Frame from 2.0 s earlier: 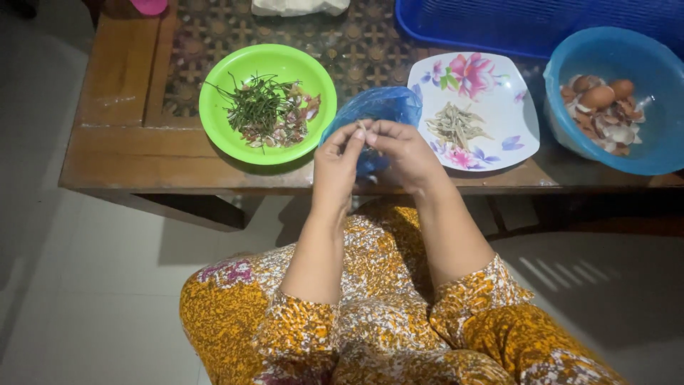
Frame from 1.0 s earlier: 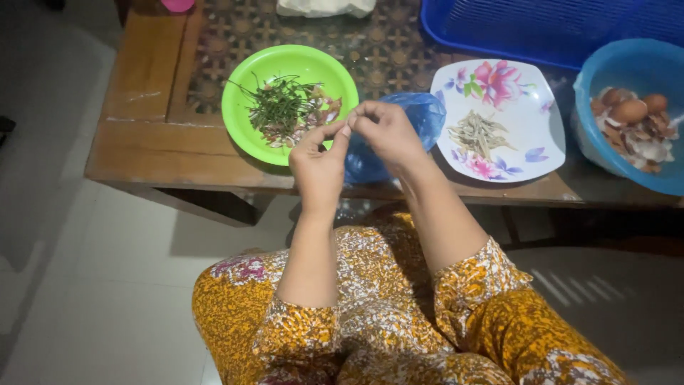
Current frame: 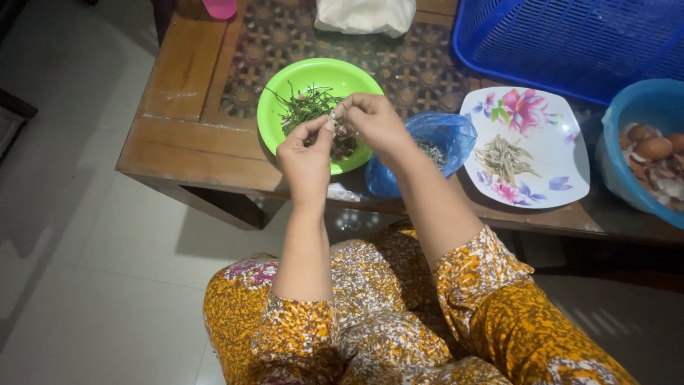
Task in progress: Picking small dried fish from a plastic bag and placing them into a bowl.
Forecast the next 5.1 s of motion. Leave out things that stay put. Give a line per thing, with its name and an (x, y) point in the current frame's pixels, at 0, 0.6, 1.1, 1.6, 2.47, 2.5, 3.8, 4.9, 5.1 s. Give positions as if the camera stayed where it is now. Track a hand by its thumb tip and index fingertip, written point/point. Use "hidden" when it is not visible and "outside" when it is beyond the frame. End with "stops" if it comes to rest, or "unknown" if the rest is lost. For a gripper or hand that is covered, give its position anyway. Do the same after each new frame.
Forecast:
blue plastic bag of dried fish: (423, 152) (423, 152) (423, 152) (423, 152) (422, 109) (424, 109) (416, 141) stops
small dried fish: (335, 120) (335, 115) (359, 116) (513, 136) hidden hidden hidden hidden hidden
small dried fish: hidden hidden hidden hidden hidden hidden (420, 133) (335, 128) (333, 128)
left hand: (330, 123)/(327, 117) (328, 123)/(326, 117) (356, 123)/(355, 117) (501, 163)/(498, 146) (402, 151)/(398, 136) (402, 148)/(397, 134) (398, 145)/(391, 130) (329, 130)/(330, 131) (322, 130)/(325, 132)
right hand: (343, 113)/(336, 115) (339, 108)/(338, 111) (367, 114)/(367, 109) (523, 134)/(527, 132) (441, 127)/(440, 117) (442, 125)/(442, 115) (423, 131)/(424, 130) (348, 122)/(343, 127) (345, 112)/(341, 117)

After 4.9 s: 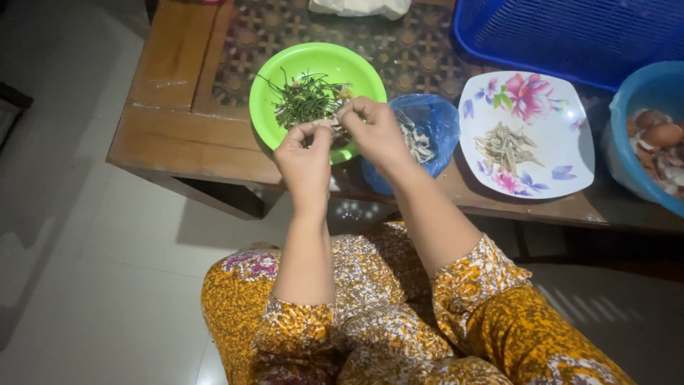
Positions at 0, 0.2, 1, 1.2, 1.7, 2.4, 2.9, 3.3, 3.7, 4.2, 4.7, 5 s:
small dried fish: (330, 122) (328, 122) (483, 121) hidden hidden hidden hidden hidden hidden hidden hidden hidden
small dried fish: hidden hidden hidden hidden hidden (405, 135) (396, 128) (378, 123) (348, 116) (338, 122) (334, 119) (332, 115)
left hand: (324, 124)/(325, 125) (316, 124)/(319, 126) (461, 131)/(470, 118) (491, 152)/(493, 136) (384, 130)/(386, 117) (391, 133)/(399, 129) (388, 131)/(383, 121) (374, 129)/(369, 119) (345, 128)/(340, 117) (334, 129)/(330, 119) (333, 125)/(329, 114) (329, 121)/(325, 110)
right hand: (343, 115)/(338, 120) (339, 105)/(336, 110) (496, 125)/(496, 122) (523, 132)/(521, 123) (411, 133)/(404, 118) (416, 142)/(417, 137) (409, 141)/(408, 132) (382, 123)/(382, 125) (353, 119)/(352, 118) (341, 121)/(341, 123) (337, 117)/(334, 119) (337, 115)/(331, 115)

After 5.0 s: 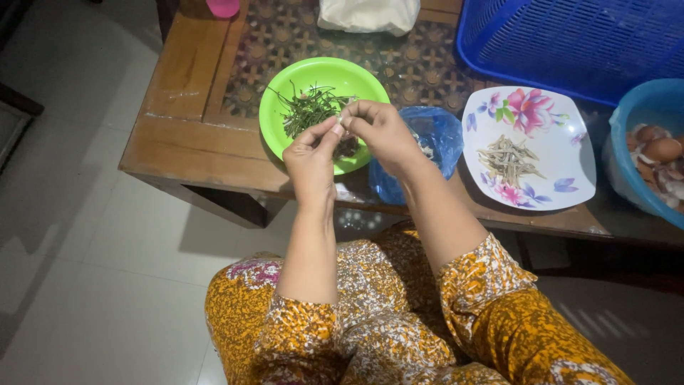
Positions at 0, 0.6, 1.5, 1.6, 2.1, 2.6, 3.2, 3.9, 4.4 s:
small dried fish: (341, 122) (333, 117) (350, 115) (369, 116) (516, 136) hidden hidden hidden hidden
small dried fish: hidden hidden hidden hidden hidden hidden (392, 124) (341, 124) (350, 121)
left hand: (338, 127)/(334, 117) (331, 122)/(328, 113) (348, 121)/(345, 115) (368, 121)/(365, 113) (501, 157)/(497, 138) (392, 134)/(388, 120) (379, 128)/(386, 124) (338, 128)/(336, 125) (344, 127)/(343, 126)
right hand: (346, 122)/(340, 122) (345, 118)/(337, 114) (357, 114)/(355, 106) (372, 112)/(370, 110) (523, 137)/(525, 131) (401, 140)/(405, 132) (400, 118)/(399, 117) (345, 120)/(345, 121) (361, 118)/(355, 119)

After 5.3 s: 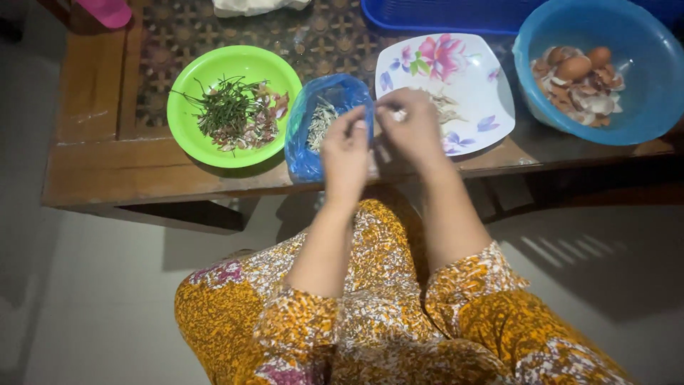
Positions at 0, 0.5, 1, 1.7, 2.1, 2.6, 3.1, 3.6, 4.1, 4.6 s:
small dried fish: hidden hidden (317, 129) (248, 132) (246, 134) (242, 134) (351, 97) hidden hidden hidden
left hand: (362, 123)/(364, 110) (313, 134)/(313, 122) (314, 132)/(312, 127) (245, 140)/(245, 137) (239, 144)/(241, 143) (237, 142)/(238, 141) (339, 110)/(337, 101) (381, 115)/(374, 104) (301, 127)/(299, 115) (313, 130)/(312, 122)
right hand: (381, 112)/(381, 105) (345, 142)/(353, 140) (321, 135)/(328, 133) (252, 129)/(253, 129) (254, 127)/(251, 133) (249, 130)/(246, 130) (358, 99)/(356, 97) (412, 99)/(414, 86) (329, 145)/(340, 141) (338, 129)/(343, 128)

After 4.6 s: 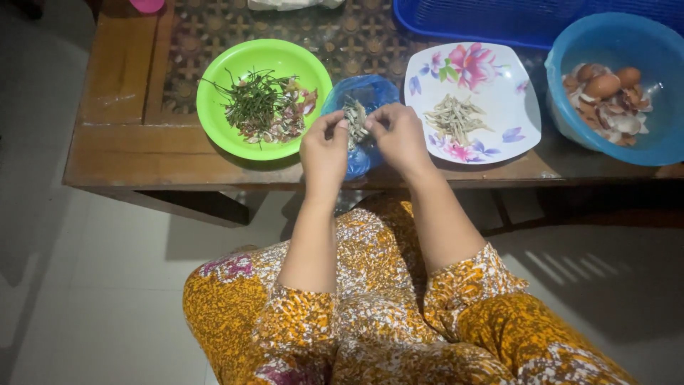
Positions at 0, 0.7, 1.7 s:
small dried fish: (361, 120) (361, 116) (283, 103)
left hand: (343, 122)/(342, 114) (351, 113)/(348, 113) (280, 109)/(280, 103)
right hand: (367, 123)/(372, 122) (371, 126)/(374, 125) (288, 101)/(287, 105)

